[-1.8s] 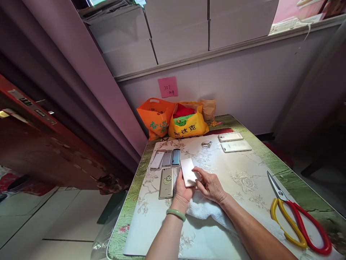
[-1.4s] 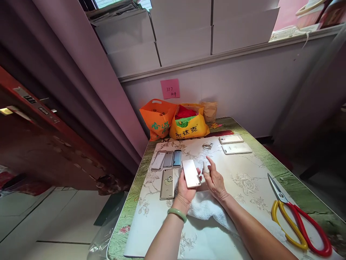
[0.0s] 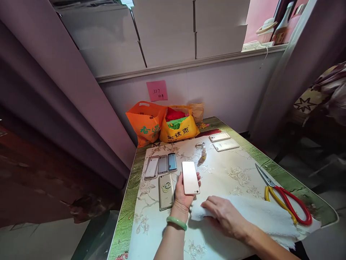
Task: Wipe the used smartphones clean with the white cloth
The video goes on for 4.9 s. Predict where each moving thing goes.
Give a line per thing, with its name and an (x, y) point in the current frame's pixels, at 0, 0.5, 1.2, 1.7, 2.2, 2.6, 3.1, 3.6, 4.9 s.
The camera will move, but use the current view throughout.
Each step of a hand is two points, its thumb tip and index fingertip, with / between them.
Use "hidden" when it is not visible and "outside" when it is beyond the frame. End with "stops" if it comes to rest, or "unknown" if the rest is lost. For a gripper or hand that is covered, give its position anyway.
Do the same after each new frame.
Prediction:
rose-gold smartphone with white front: (190, 178) (193, 183) (195, 183) (194, 180) (195, 181) (195, 181) (194, 182) (194, 177) (194, 183)
white cloth: (249, 215) (220, 206) (218, 198) (233, 203) (238, 204) (220, 202) (225, 202) (242, 204) (219, 198)
right hand: (208, 213)/(203, 209) (199, 177)/(195, 169) (197, 171)/(194, 165) (199, 185)/(193, 178) (201, 199)/(193, 189) (199, 172)/(194, 165) (198, 177)/(193, 171) (201, 196)/(193, 190) (204, 181)/(195, 169)

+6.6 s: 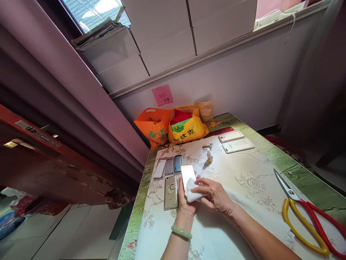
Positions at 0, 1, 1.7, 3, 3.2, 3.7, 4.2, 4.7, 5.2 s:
rose-gold smartphone with white front: (189, 180) (193, 184) (197, 189) (195, 184) (195, 186) (198, 193) (197, 191) (196, 190) (190, 183)
white cloth: (235, 207) (233, 206) (234, 204) (237, 205) (233, 205) (218, 203) (237, 204) (233, 202) (238, 206)
left hand: (183, 178)/(193, 172) (186, 178)/(193, 174) (192, 182)/(197, 177) (188, 178)/(197, 175) (189, 179)/(194, 175) (196, 182)/(199, 176) unknown
right hand: (206, 199)/(192, 192) (205, 191)/(195, 181) (205, 190)/(194, 180) (205, 199)/(192, 191) (205, 193)/(193, 183) (211, 179)/(203, 167) (202, 204)/(192, 199) (209, 182)/(200, 173) (206, 200)/(194, 195)

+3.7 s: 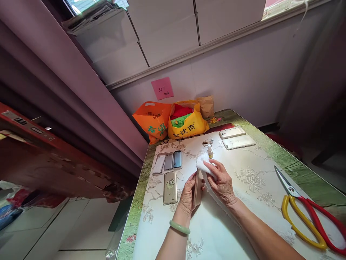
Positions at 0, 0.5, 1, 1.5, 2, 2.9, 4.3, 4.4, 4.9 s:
rose-gold smartphone with white front: (197, 188) (197, 187) (196, 185) (189, 178) (190, 178) (193, 177) (198, 185) (199, 185) (191, 179)
white cloth: (218, 199) (237, 201) (233, 198) (239, 202) (236, 199) (236, 202) (235, 200) (232, 199) (236, 200)
right hand: (211, 174)/(204, 163) (202, 199)/(192, 194) (209, 178)/(200, 169) (205, 195)/(193, 191) (205, 184)/(196, 176) (203, 195)/(191, 189) (203, 187)/(193, 181) (204, 181)/(196, 175) (206, 183)/(198, 175)

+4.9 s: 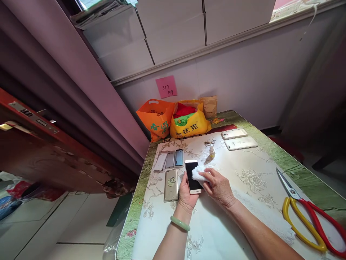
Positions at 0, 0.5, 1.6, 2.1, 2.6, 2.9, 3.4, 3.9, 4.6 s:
rose-gold smartphone with white front: (193, 177) (196, 175) (198, 174) (187, 174) (193, 171) stops
white cloth: (238, 199) (239, 201) (240, 202) (233, 203) (225, 205) stops
small spray bottle: (212, 153) (212, 153) (212, 153) (212, 153) (212, 153) (212, 153) (211, 158) (214, 162) (206, 169)
left hand: (187, 171)/(193, 168) (190, 171)/(200, 170) (192, 174)/(197, 173) (182, 173)/(186, 165) (189, 170)/(193, 161) (188, 169)/(192, 162) (188, 167)/(192, 160) (189, 167)/(193, 161) (190, 168)/(194, 164)
right hand: (207, 182)/(200, 174) (204, 193)/(195, 190) (203, 191)/(194, 187) (202, 178)/(201, 178) (214, 177)/(210, 170) (212, 153)/(217, 149) (209, 159)/(212, 146) (214, 158)/(209, 148) (205, 172)/(198, 159)

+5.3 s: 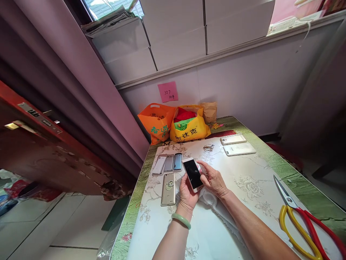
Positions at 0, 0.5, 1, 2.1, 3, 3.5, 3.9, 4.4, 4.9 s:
rose-gold smartphone with white front: (193, 174) (195, 176) (191, 174) (183, 178) (195, 184) (196, 185) (197, 186) (195, 181) (198, 188)
white cloth: (222, 211) (222, 211) (222, 211) (218, 214) (219, 209) (231, 213) (217, 207) (233, 211) (219, 208)
small spray bottle: (203, 173) (206, 172) (203, 174) (215, 160) stops
left hand: (188, 173)/(193, 169) (189, 174)/(193, 167) (186, 173)/(190, 169) (178, 177)/(181, 170) (190, 177)/(196, 175) unknown
right hand: (203, 175)/(197, 162) (203, 173)/(199, 161) (203, 176)/(197, 164) (195, 192)/(194, 185) (205, 179)/(199, 171) (195, 205)/(192, 201) (206, 176)/(203, 170) (198, 200)/(192, 199) (205, 178)/(201, 172)

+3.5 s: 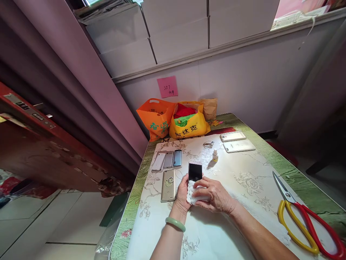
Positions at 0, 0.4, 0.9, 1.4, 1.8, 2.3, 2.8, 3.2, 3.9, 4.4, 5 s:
white cloth: (232, 208) (218, 203) (234, 207) (220, 203) (236, 208) (218, 204) (235, 206) (220, 204) (235, 203) (223, 206) (223, 208)
right hand: (195, 201)/(193, 197) (207, 173)/(203, 166) (199, 196)/(193, 195) (206, 175)/(201, 168) (201, 195)/(196, 197) (206, 175)/(202, 169) (199, 200)/(194, 196) (204, 175)/(202, 169) (196, 198)/(194, 194) (210, 171)/(208, 164) (199, 191)/(197, 185)

